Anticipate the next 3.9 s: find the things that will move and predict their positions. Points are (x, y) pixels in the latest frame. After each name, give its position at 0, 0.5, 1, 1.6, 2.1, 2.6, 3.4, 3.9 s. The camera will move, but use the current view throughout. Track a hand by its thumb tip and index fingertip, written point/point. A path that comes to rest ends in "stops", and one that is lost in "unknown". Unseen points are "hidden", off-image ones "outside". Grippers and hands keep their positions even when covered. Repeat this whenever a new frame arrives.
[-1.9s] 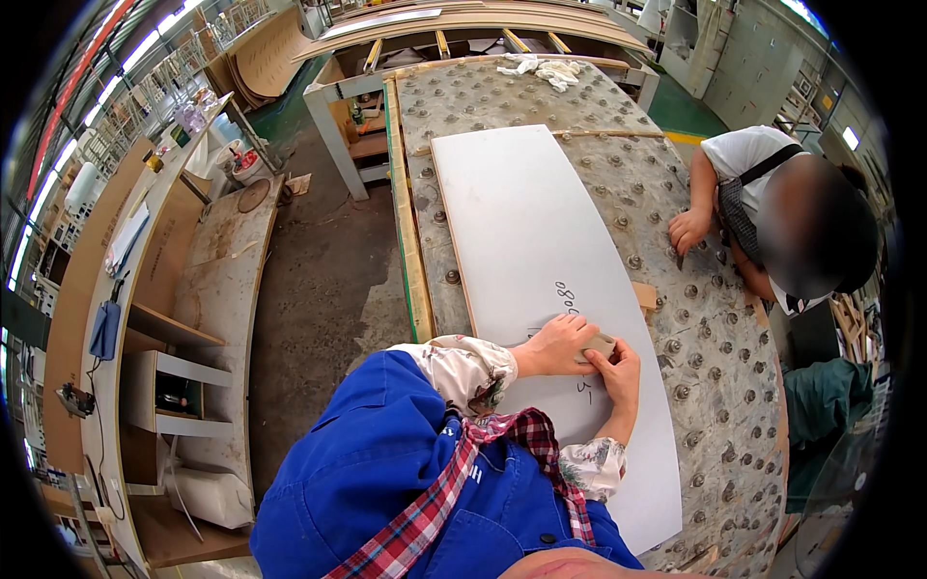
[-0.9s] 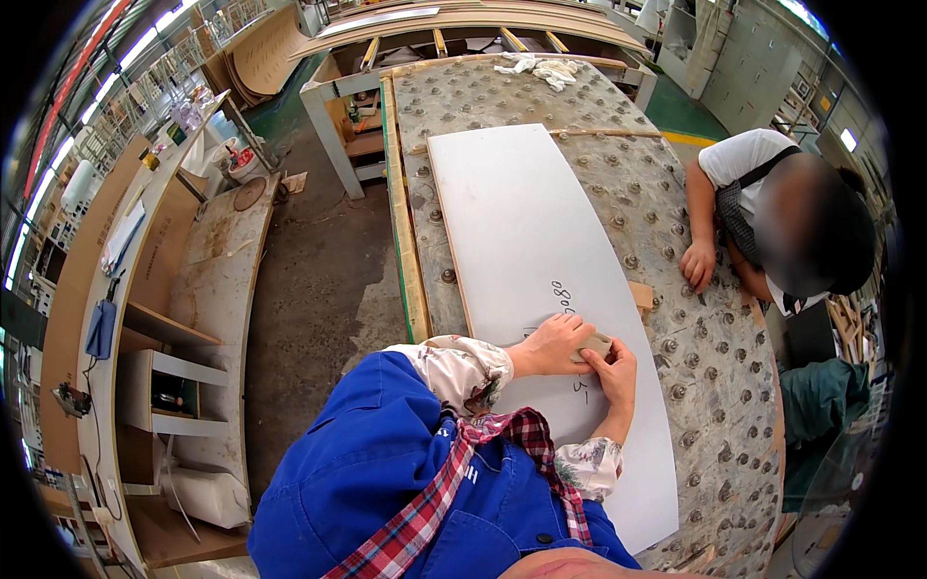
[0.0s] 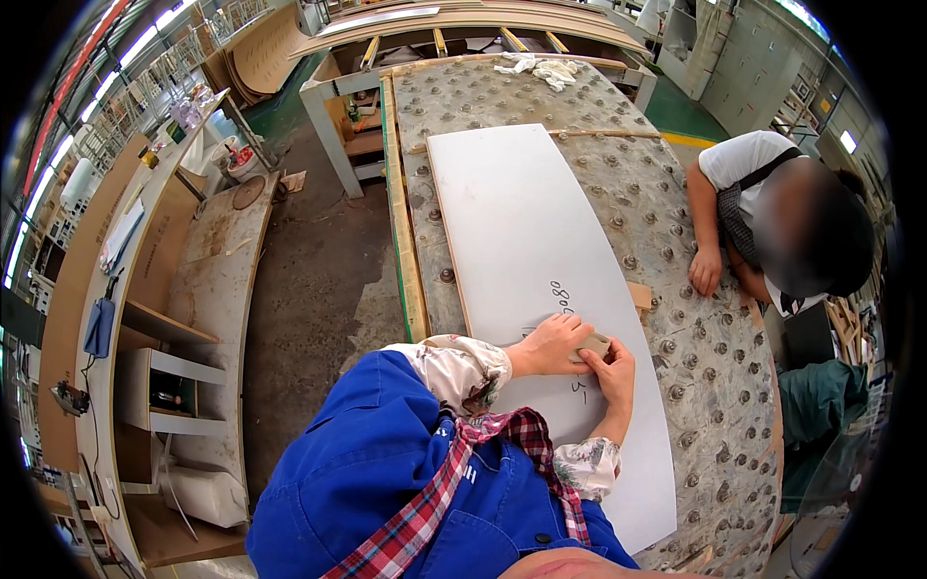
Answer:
folded tan sandpaper strip: (592, 346) (592, 347) (593, 345) (592, 346) (593, 342) (601, 341) (647, 353) (648, 354)
left hand: (586, 366)/(589, 333) (586, 367)/(589, 333) (585, 367)/(590, 332) (583, 367)/(589, 333) (582, 361)/(590, 326) (588, 363)/(595, 324) (631, 361)/(646, 341) (635, 359)/(648, 341)
right hand: (583, 351)/(593, 343) (583, 351)/(593, 343) (583, 352)/(592, 344) (582, 351)/(592, 344) (583, 346)/(594, 339) (594, 344)/(605, 340) (665, 355)/(656, 356) (665, 358)/(660, 355)

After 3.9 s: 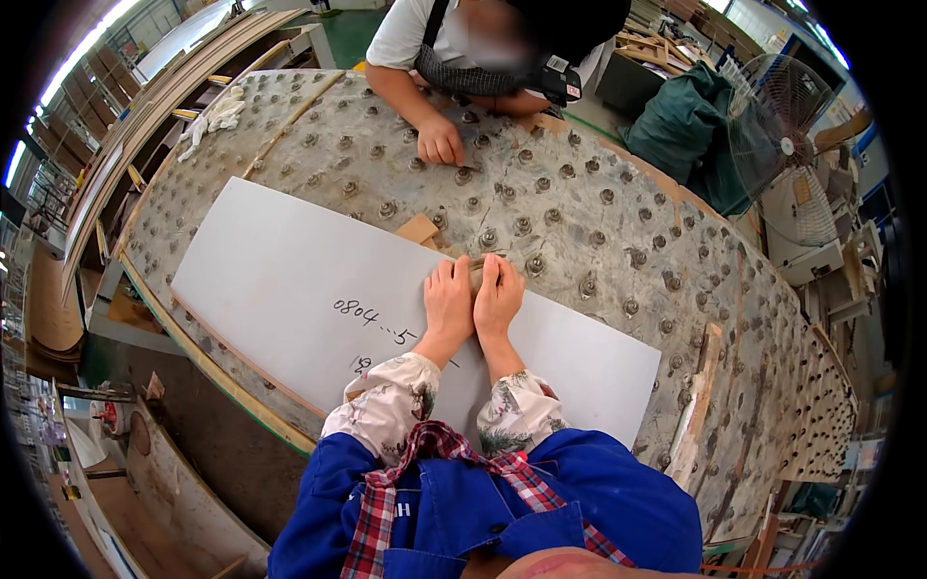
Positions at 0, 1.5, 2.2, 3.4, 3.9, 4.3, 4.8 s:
folded tan sandpaper strip: (475, 269) (477, 279) (459, 266) (450, 265) (462, 267) (472, 269) (448, 276)
left hand: (470, 283)/(465, 260) (480, 289)/(469, 264) (476, 277)/(462, 269) (465, 272)/(450, 247) (467, 287)/(446, 237) (473, 305)/(453, 251) (436, 268)/(430, 244)
right hand: (491, 260)/(486, 259) (488, 257)/(484, 260) (471, 260)/(465, 245) (460, 263)/(464, 247) (472, 254)/(465, 248) (500, 247)/(472, 247) (471, 252)/(444, 270)

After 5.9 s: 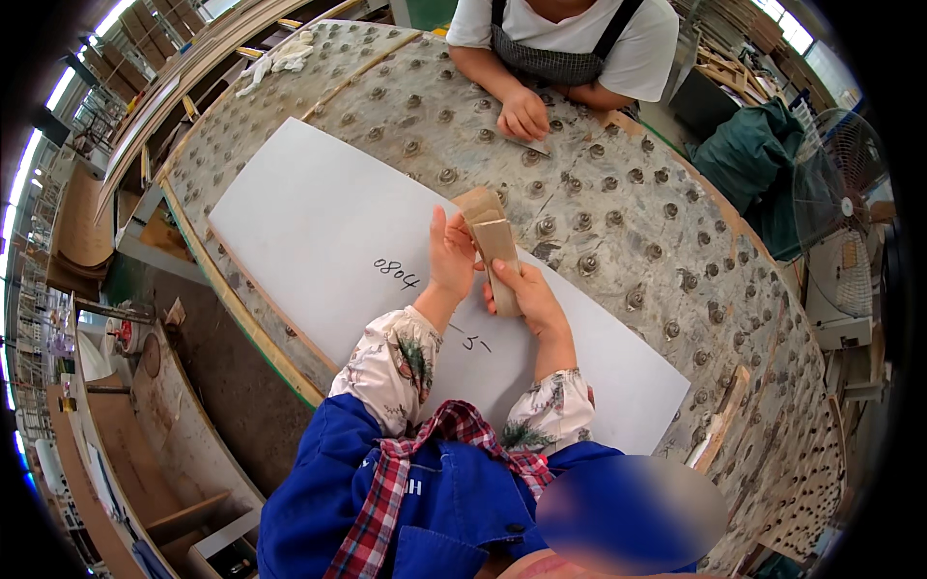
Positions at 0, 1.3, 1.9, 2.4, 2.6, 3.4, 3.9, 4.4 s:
left hand: (444, 207)/(487, 211) (472, 215)/(479, 211) (474, 204)/(483, 207) (443, 206)/(469, 210) (438, 202)/(469, 206) (464, 208)/(486, 213) (464, 207)/(476, 199) (459, 207)/(465, 199)

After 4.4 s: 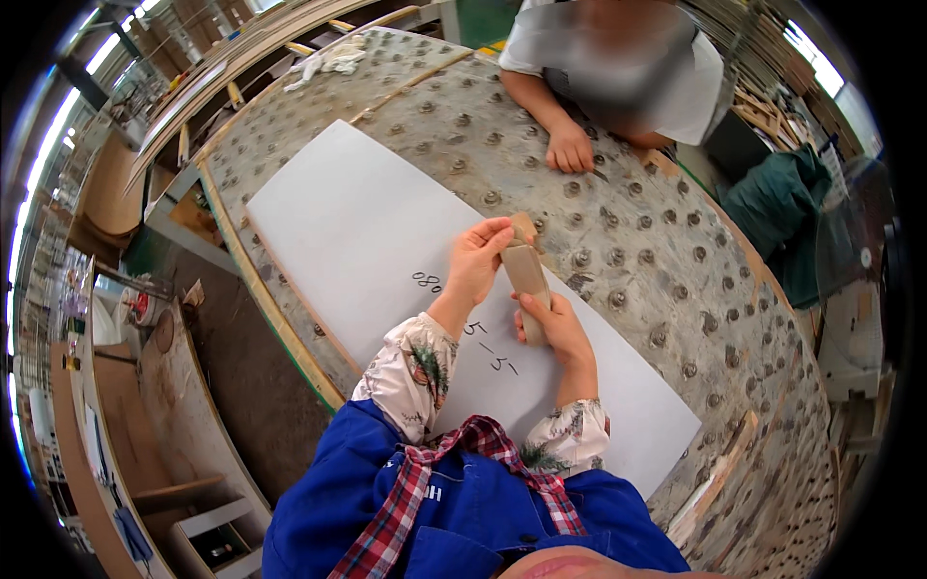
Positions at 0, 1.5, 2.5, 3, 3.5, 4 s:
folded tan sandpaper strip: (527, 284) (530, 282) (539, 276) (549, 276) (577, 266) (577, 259)
left hand: (505, 228)/(511, 221) (522, 241)/(524, 242) (522, 245)/(526, 243) (529, 260)/(531, 254) (532, 266)/(531, 262) (529, 270)/(533, 267)
right hand: (524, 295)/(515, 299) (524, 295)/(516, 303) (535, 289)/(524, 294) (542, 285)/(531, 294) (564, 272)/(556, 274) (552, 272)/(553, 275)

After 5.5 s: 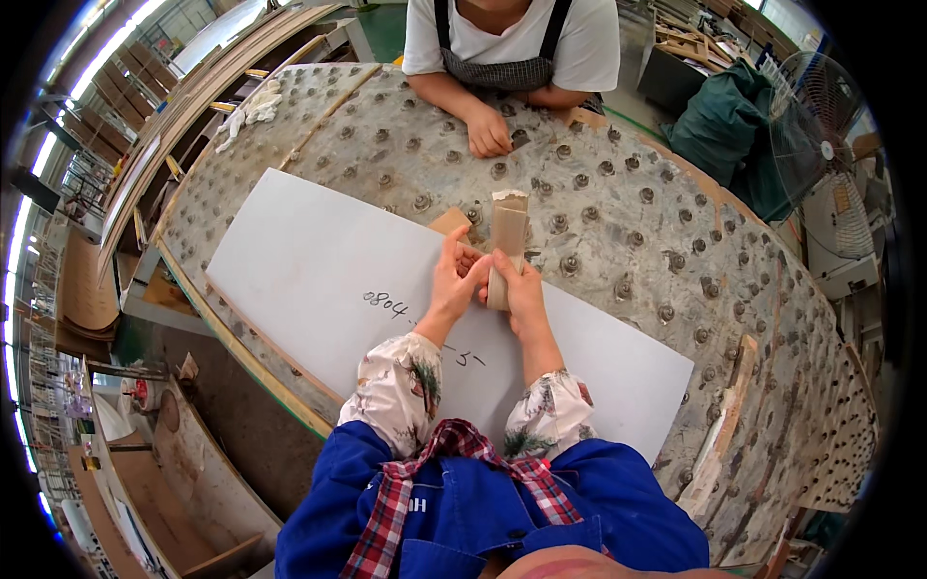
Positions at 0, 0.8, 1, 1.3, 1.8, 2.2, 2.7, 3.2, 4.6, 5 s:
folded tan sandpaper strip: (507, 243) (490, 250) (488, 252) (490, 260) (491, 257) (487, 257) (485, 260) (487, 258) stops
left hand: (485, 256)/(469, 230) (500, 246)/(508, 231) (492, 235)/(508, 229) (477, 211)/(495, 210) (479, 212)/(496, 212) (471, 211)/(490, 213) (472, 213)/(490, 218) (478, 215)/(494, 211) (483, 217)/(485, 206) (479, 216)/(479, 203)
right hand: (500, 251)/(488, 258) (485, 265)/(480, 274) (486, 266)/(480, 276) (486, 269)/(481, 278) (486, 270)/(480, 279) (482, 271)/(478, 278) (480, 272)/(478, 278) (482, 274)/(479, 281) (500, 268)/(475, 270) (492, 267)/(482, 259)

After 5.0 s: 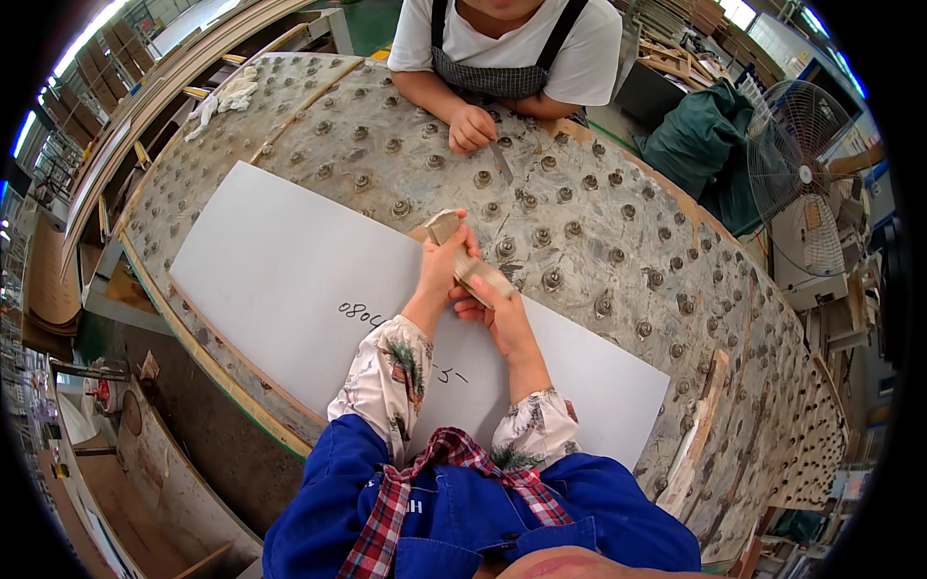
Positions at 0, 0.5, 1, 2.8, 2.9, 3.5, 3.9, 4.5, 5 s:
folded tan sandpaper strip: (466, 263) (485, 270) (504, 274) (479, 256) stops
left hand: (465, 226)/(464, 212) (500, 253)/(502, 243) (509, 284)/(520, 254) (430, 214)/(451, 222) (429, 214)/(452, 221) (445, 221)/(460, 218) (445, 221)/(462, 217) (455, 225)/(466, 218) (446, 218)/(466, 219)
right hand: (478, 280)/(465, 271) (502, 264)/(472, 279) (530, 263)/(483, 268) (493, 273)/(495, 256) stops

